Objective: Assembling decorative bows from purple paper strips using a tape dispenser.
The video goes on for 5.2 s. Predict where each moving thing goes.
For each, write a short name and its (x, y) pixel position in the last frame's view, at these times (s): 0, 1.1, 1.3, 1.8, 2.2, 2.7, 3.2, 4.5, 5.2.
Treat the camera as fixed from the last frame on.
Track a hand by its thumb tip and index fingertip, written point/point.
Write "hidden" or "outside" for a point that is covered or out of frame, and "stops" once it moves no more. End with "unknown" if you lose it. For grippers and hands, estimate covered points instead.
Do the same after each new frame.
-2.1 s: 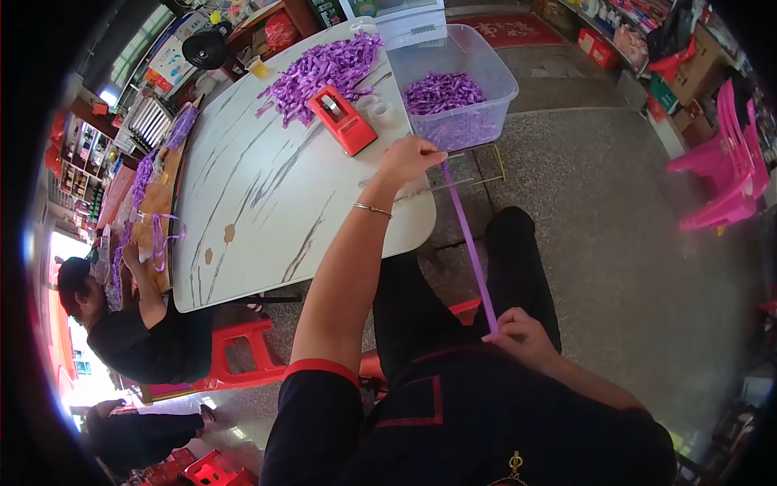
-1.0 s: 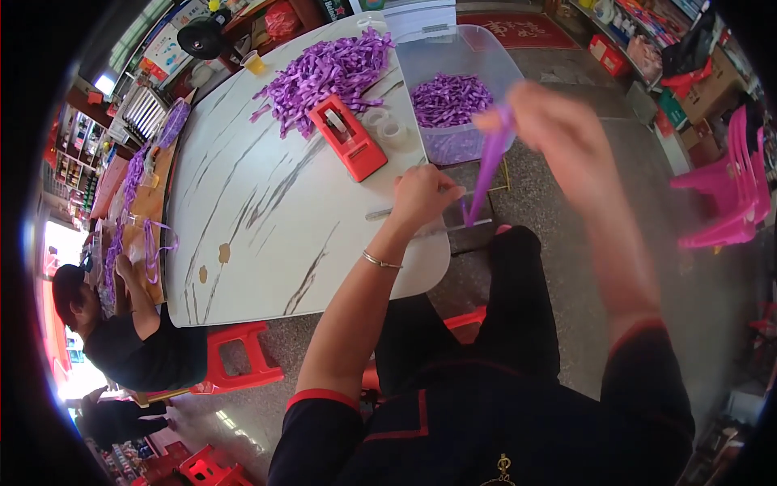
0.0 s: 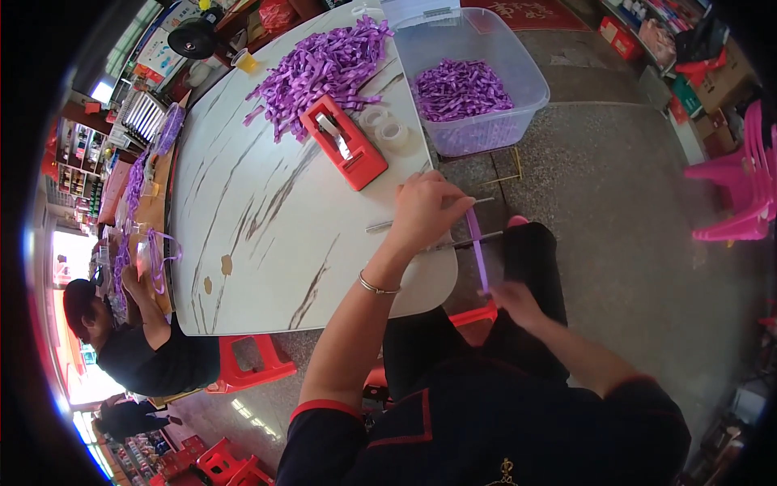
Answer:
purple ribbon strip: (477, 247) (471, 222) (470, 221) (472, 218) (473, 217) (473, 219) (473, 230) (471, 229) (479, 233)
piece of clear tape: hidden hidden hidden hidden hidden hidden hidden (403, 163) (472, 211)
left hand: (466, 202)/(458, 199) (462, 197)/(455, 192) (464, 201)/(455, 197) (463, 198)/(452, 195) (455, 270)/(464, 251) (464, 258)/(473, 251) (467, 270)/(480, 248) stops
right hand: (492, 290)/(482, 294) (470, 198)/(464, 206) (476, 238)/(473, 240) (478, 238)/(473, 238) (479, 238)/(475, 246) (483, 236)/(477, 247) (360, 131)/(366, 134) (413, 167)/(424, 164) (477, 220)/(487, 211)

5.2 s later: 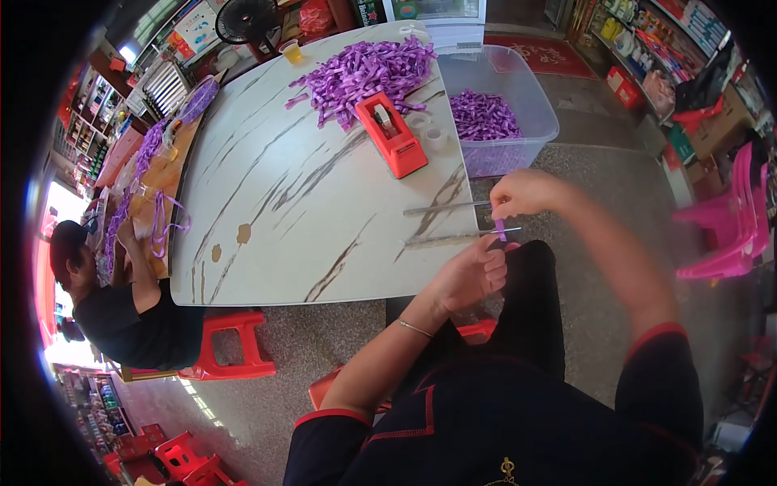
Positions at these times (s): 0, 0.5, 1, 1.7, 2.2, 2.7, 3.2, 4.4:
right hand: (497, 218)/(505, 214) (506, 211)/(525, 202) (491, 226)/(473, 219) (500, 213)/(494, 221) (504, 211)/(499, 221) (480, 224)/(471, 229) (514, 205)/(505, 222) (484, 223)/(475, 224)

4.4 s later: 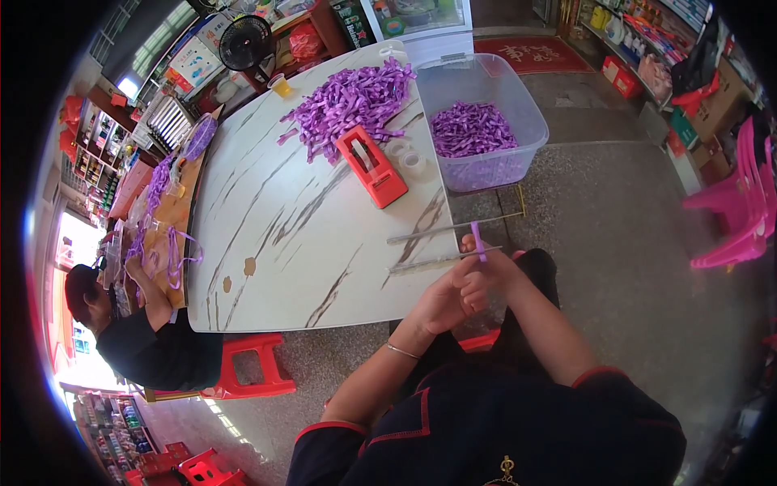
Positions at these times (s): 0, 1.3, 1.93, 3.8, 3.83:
purple ribbon strip: (478, 241) (437, 282) hidden hidden hidden
left hand: (468, 276)/(487, 257) (418, 269)/(420, 267) (286, 187)/(281, 181) (298, 293)/(281, 288) (301, 302)/(284, 294)
right hand: (472, 242)/(463, 242) (451, 282)/(449, 304) (406, 312)/(407, 309) stops

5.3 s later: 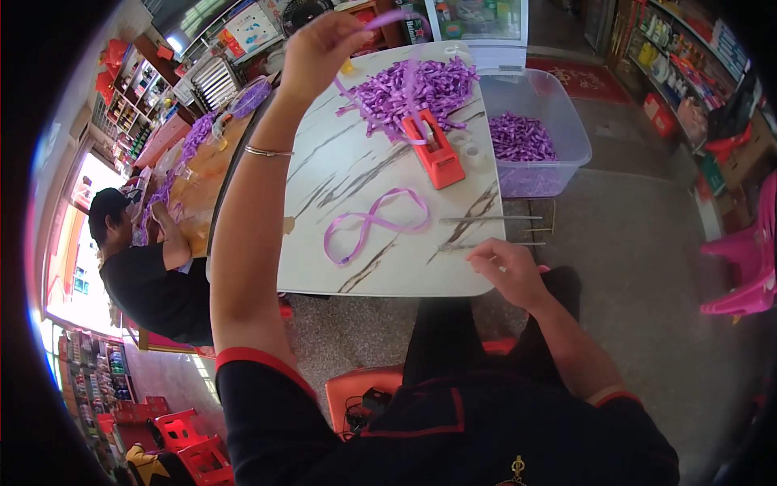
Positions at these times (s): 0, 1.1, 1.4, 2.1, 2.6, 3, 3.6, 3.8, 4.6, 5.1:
purple ribbon strip: (407, 55) (560, 264) (560, 273) (557, 245) (541, 261) (544, 301) (518, 298) (520, 299) (518, 289) (553, 281)
purple ribbon strip: (371, 221) (371, 221) (371, 221) (371, 221) (371, 221) (371, 221) (371, 221) (371, 221) (371, 221) (407, 233)
left hand: (358, 27)/(356, 20) (542, 298)/(556, 262) (548, 276)/(553, 271) (553, 226)/(560, 233) (490, 215)/(496, 233) (503, 283)/(497, 296) (513, 280)/(505, 298) (516, 286)/(507, 300) (512, 282)/(510, 289) (400, 247)/(394, 211)
right hand: (477, 263)/(472, 260) (588, 254)/(583, 258) (585, 257)/(580, 261) (538, 292)/(527, 288) (593, 318)/(592, 307) (596, 308)/(601, 285) (535, 301)/(539, 282) (543, 294)/(545, 285) (533, 286)/(531, 293) (584, 268)/(585, 275)

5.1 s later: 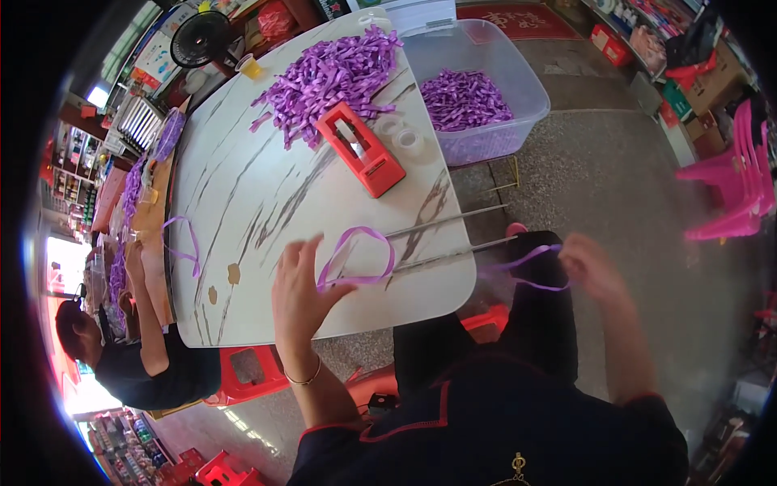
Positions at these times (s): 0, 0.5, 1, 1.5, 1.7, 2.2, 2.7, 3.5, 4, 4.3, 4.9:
purple ribbon strip: (531, 262) (526, 247) (486, 219) (481, 219) (482, 221) (485, 242) (498, 293) (504, 300) (510, 306) (524, 302) (471, 163)
purple ribbon strip: (352, 259) (319, 184) (317, 167) stops
left hand: (348, 277)/(329, 240) (288, 174)/(287, 170) (451, 209)/(455, 200) (474, 201)/(468, 196) (479, 205)/(469, 201) (479, 204)/(468, 201) (476, 201)/(466, 199) (477, 198)/(467, 193) (478, 197)/(469, 194) (477, 198)/(468, 197) (473, 209)/(469, 205)
right hand: (565, 248)/(567, 256) (538, 222)/(536, 229) (502, 218)/(496, 221) (494, 228)/(487, 228) (492, 228)/(485, 228) (498, 269)/(487, 269) (515, 380)/(513, 377) (520, 389)/(518, 387) (530, 403)/(528, 397) (560, 403)/(556, 391) (454, 73)/(444, 89)

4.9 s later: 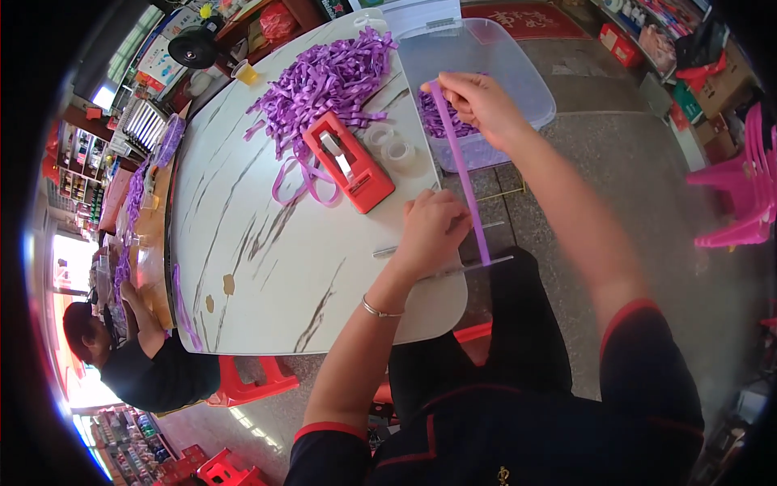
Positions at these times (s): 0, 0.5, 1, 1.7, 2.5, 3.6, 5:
purple ribbon strip: (464, 176) (487, 246) (493, 292) (472, 222) (479, 242) (481, 244) (485, 271)
left hand: (466, 224)/(462, 221) (471, 218)/(466, 217) (473, 222)/(462, 220) (460, 210)/(456, 212) (474, 222)/(465, 218) (474, 287)/(481, 277) (477, 295)/(493, 266)
right hand: (444, 77)/(433, 95) (472, 207)/(471, 218) (511, 347)/(503, 352) (472, 173)/(467, 188) (485, 261)/(483, 261) (487, 259)/(483, 267) (375, 198)/(379, 200)

